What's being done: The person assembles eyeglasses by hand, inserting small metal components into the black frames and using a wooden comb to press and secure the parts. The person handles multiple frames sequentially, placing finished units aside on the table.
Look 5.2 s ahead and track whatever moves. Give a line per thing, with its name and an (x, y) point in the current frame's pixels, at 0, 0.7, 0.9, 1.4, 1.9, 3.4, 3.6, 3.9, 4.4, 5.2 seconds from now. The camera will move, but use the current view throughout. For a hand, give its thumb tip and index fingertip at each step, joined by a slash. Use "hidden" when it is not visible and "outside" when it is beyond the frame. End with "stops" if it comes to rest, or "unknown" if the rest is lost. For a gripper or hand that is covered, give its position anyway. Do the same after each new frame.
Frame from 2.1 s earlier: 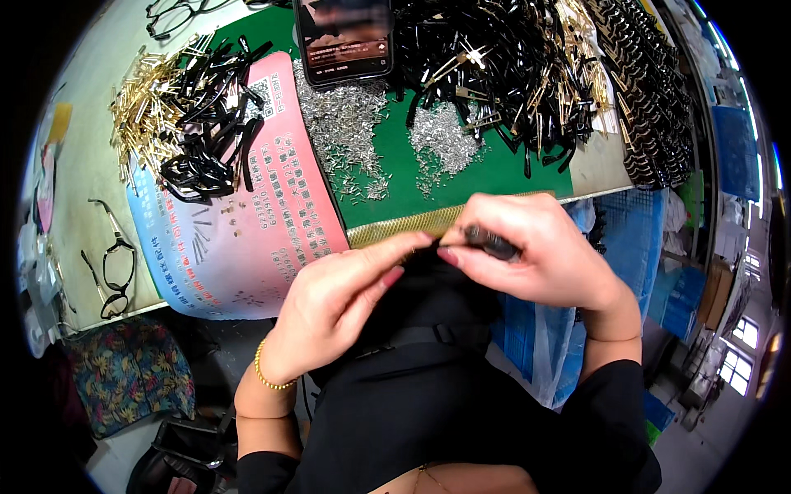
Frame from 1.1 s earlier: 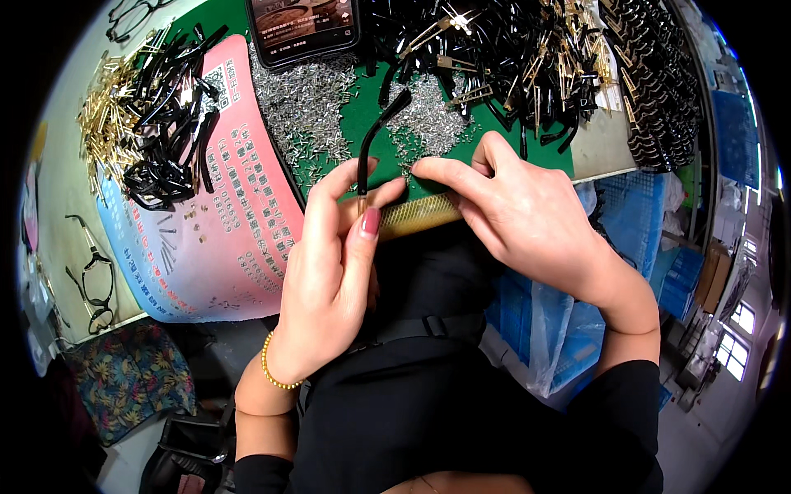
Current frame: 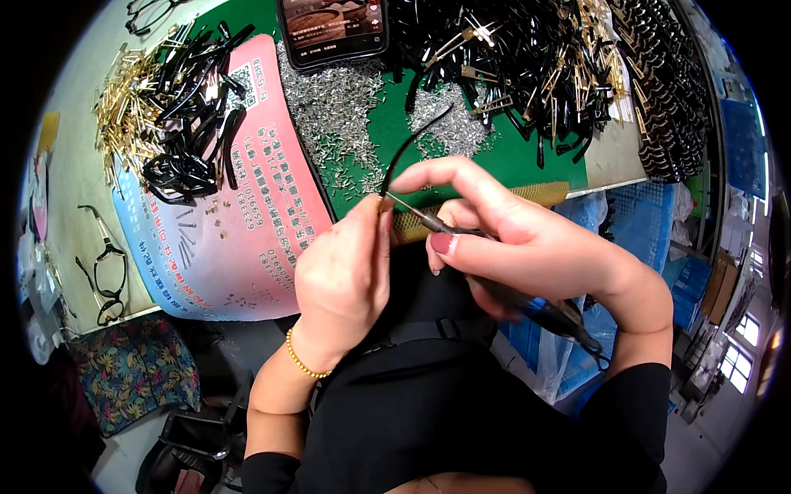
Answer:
black electric screwdriver: (494, 282) (228, 155) (268, 152) (502, 226) (508, 218) (483, 200) (481, 209) (479, 220) (473, 244) (575, 135)
black and gold temple arm: (398, 153) (267, 194) (235, 208) (240, 112) (98, 207) (383, 308) (416, 269) (375, 313) (372, 284) (230, 256)
black and gold temple arm: hidden hidden hidden (419, 199) hidden (370, 204) (409, 159) (349, 183) (366, 149) (162, 120)
left hand: (384, 221)/(383, 199) (177, 218)/(174, 200) (216, 183)/(210, 171) (233, 127)/(218, 134) (134, 143)/(122, 117) (379, 247)/(380, 235) (410, 228)/(409, 223) (368, 240)/(370, 234) (362, 222)/(363, 196) (231, 181)/(236, 159)
right hand: (447, 242)/(412, 195) (246, 174)/(267, 146) (287, 171)/(306, 146) (447, 250)/(425, 219) (461, 255)/(471, 236) (486, 214)/(472, 176) (477, 200)/(448, 170) (478, 197)/(444, 167) (438, 245)/(394, 191) (482, 222)/(468, 161)

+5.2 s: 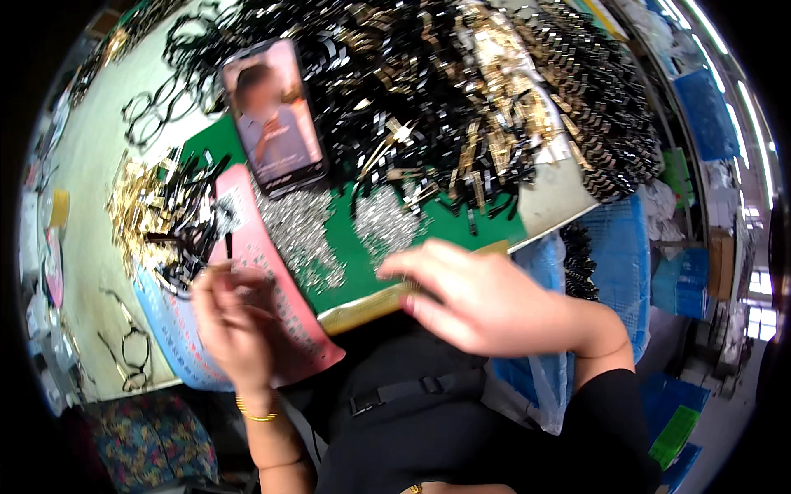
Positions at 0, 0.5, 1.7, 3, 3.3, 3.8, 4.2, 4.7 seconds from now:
black electric screwdriver: (490, 202) (527, 142) hidden (361, 300) (359, 296) (355, 295) stops
black and gold temple arm: (238, 340) (175, 324) (291, 346) (276, 286) (283, 296) (309, 302) (289, 286) (294, 290)
black and gold temple arm: (173, 237) (145, 271) (271, 257) (232, 264) (242, 269) (265, 291) (247, 248) (250, 253)
black eyeglass frame front: hidden hidden (283, 329) (295, 364) stops
left hand: (232, 284)/(234, 267) (178, 281)/(189, 261) (288, 301)/(293, 286) (268, 292)/(274, 280) (273, 306)/(280, 284) stops
right hand: (417, 297)/(398, 252) (483, 89)/(497, 112) (407, 291)/(372, 269) (373, 315)/(316, 304) (375, 312)/(317, 303) (363, 311)/(310, 304) (359, 308)/(301, 297) (360, 308)/(306, 297)

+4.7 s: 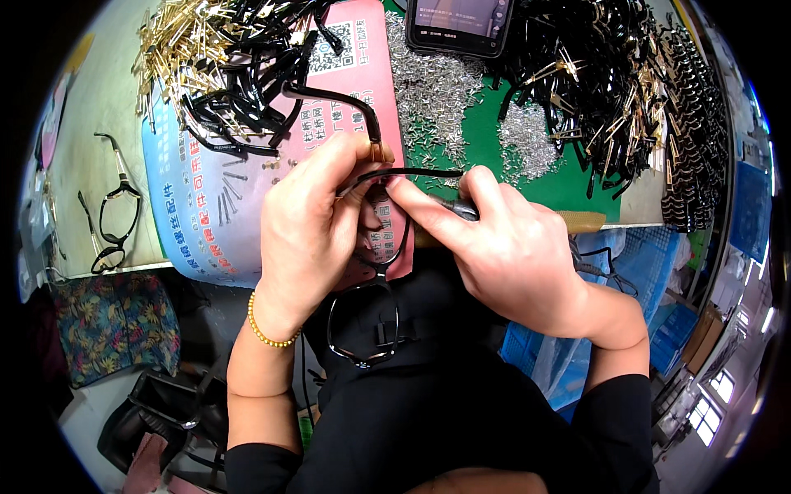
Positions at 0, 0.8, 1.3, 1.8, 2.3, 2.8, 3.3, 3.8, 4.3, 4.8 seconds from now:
black electric screwdriver: (463, 210) (504, 203) (527, 200) (533, 199) (531, 200) (524, 202) (527, 199) (537, 208) (548, 217) (559, 227)
black and gold temple arm: (393, 172) (262, 221) (205, 249) (326, 356) (289, 317) (292, 324) (291, 322) (283, 324) (317, 296) (305, 334)
black and gold temple arm: (355, 103) outside outside outside outside outside (223, 4) (211, 7) (209, 16) (202, 20)
black eyeglass frame front: (376, 269) (353, 167) (353, 167) (348, 151) (343, 133) stops
left hand: (358, 186)/(380, 158) (250, 68)/(252, 17) (245, 221)/(245, 209) (357, 270)/(353, 278) (352, 254)/(334, 256) (351, 250)/(335, 251) (353, 252)/(336, 252) (354, 253)/(337, 245) (343, 248)/(344, 246) (341, 247)/(339, 243)
right hand: (461, 224)/(406, 187) (522, 220)/(491, 172) (521, 220)/(474, 174) (516, 214)/(477, 168) (522, 218)/(483, 176) (523, 217)/(474, 164) (523, 219)/(483, 172) (475, 250)/(411, 214) (450, 250)/(385, 216) (434, 243)/(383, 214)

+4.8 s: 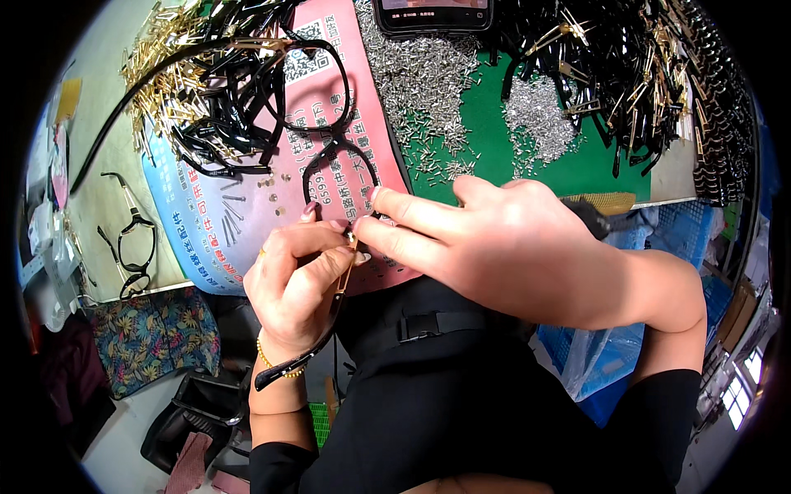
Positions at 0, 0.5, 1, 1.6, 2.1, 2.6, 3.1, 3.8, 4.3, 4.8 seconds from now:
black electric screwdriver: (581, 217) (608, 218) (600, 65) (686, 116) (638, 211) (629, 235) (607, 240) (610, 248) (578, 213) (577, 238)
black and gold temple arm: (324, 340) (303, 310) (184, 324) (99, 232) stops
black and gold temple arm: (158, 65) (180, 74) (174, 233) (112, 167) stops
black eyeglass frame front: (336, 136) (336, 141) (210, 191) (125, 244) stops
black and gold temple arm: hidden hidden hidden hidden (633, 199) (633, 221) (615, 208) (600, 221) (497, 214) (487, 126)
left hand: (352, 252)/(346, 252) (345, 240)/(337, 230) (243, 263)/(223, 263) (151, 140)/(148, 156) (160, 137)/(157, 140) (123, 180)/(112, 161) (486, 258)/(489, 240) (492, 264)/(496, 253) (470, 248)/(475, 233) (483, 217)/(484, 192)
right hand: (447, 242)/(388, 218) (487, 211)/(465, 176) (578, 45)/(579, 19) (649, 96)/(655, 94) (593, 202)/(592, 188) (585, 217)/(585, 203) (558, 221)/(550, 203) (564, 235)/(559, 219) (554, 228)/(556, 185) (571, 209)/(542, 174)

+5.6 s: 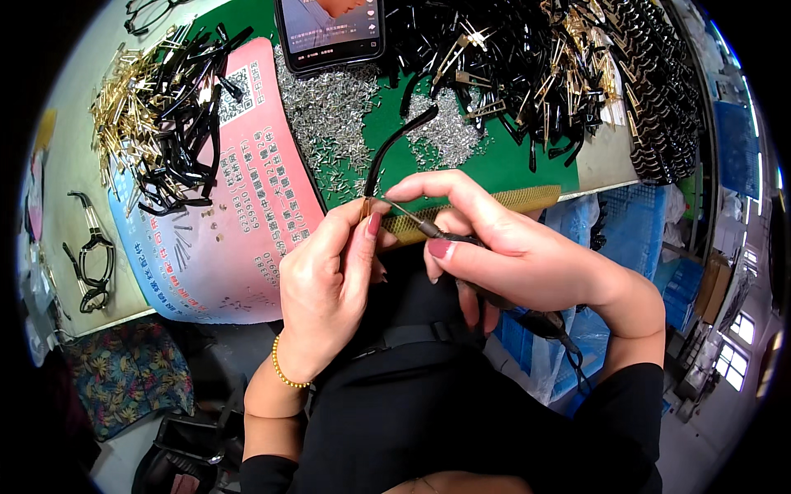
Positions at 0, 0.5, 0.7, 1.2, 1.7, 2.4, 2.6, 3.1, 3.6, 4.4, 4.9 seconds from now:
black electric screwdriver: (488, 274) (508, 288) (512, 220) (208, 165) (267, 138) (508, 76) (254, 195) (363, 168) (538, 207) (499, 230) (484, 206)
black and gold temple arm: (384, 146) (428, 161) (476, 136) (74, 227) (97, 220) (121, 231) (132, 266) (166, 204) (359, 342) (388, 341) (318, 325)
black and gold temple arm: hidden hidden hidden hidden hidden hidden hidden (250, 168) (507, 199) (480, 215) (367, 186)
left hand: (373, 224)/(379, 203) (390, 224)/(393, 191) (435, 198)/(435, 153) (116, 236)/(100, 212) (116, 216)/(113, 210) (142, 215)/(161, 216) (145, 240)/(170, 240) (182, 204)/(190, 196) (396, 267)/(408, 234) (416, 275)/(412, 262) (369, 246)/(374, 240)
right hand: (442, 245)/(405, 197) (459, 247)/(433, 197) (493, 233)/(490, 161) (246, 174)/(239, 151) (287, 158)/(283, 137) (471, 79)/(466, 39) (273, 212)/(263, 182) (286, 189)/(278, 157) (467, 237)/(483, 214) (434, 239)/(451, 230) (485, 218)/(471, 185)

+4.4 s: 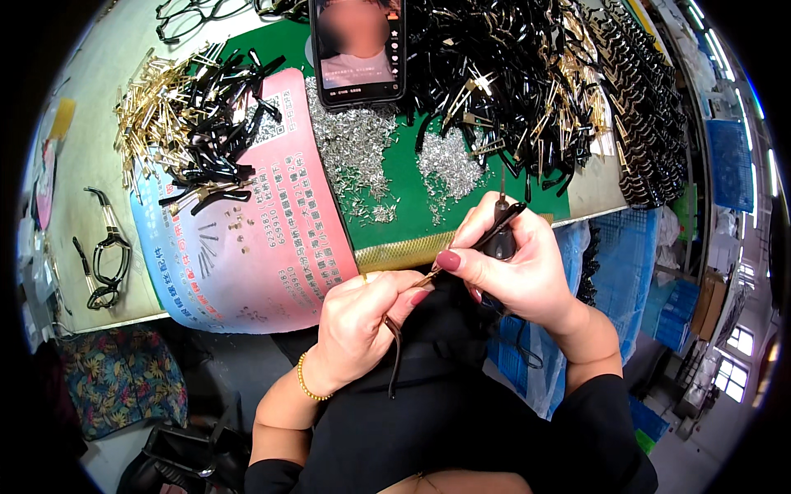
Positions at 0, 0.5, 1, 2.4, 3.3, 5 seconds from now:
black electric screwdriver: (498, 251) (484, 232) hidden (469, 263) (555, 45) hidden
black and gold temple arm: (398, 350) (335, 334) (358, 286) (321, 277) (200, 285) (227, 197)
black and gold temple arm: (482, 238) (383, 211) (410, 184) (372, 173) (172, 186) (185, 198)
left hand: (424, 292)/(421, 280) (384, 264)/(387, 260) (404, 240)/(406, 236) (368, 239)/(370, 211) (229, 220)/(236, 195) (279, 214)/(293, 203)
right hand: (443, 258)/(457, 251) (486, 242)/(473, 213) (479, 233)/(452, 209) (429, 252)/(393, 210) (537, 37)/(548, 53) (459, 233)/(415, 196)

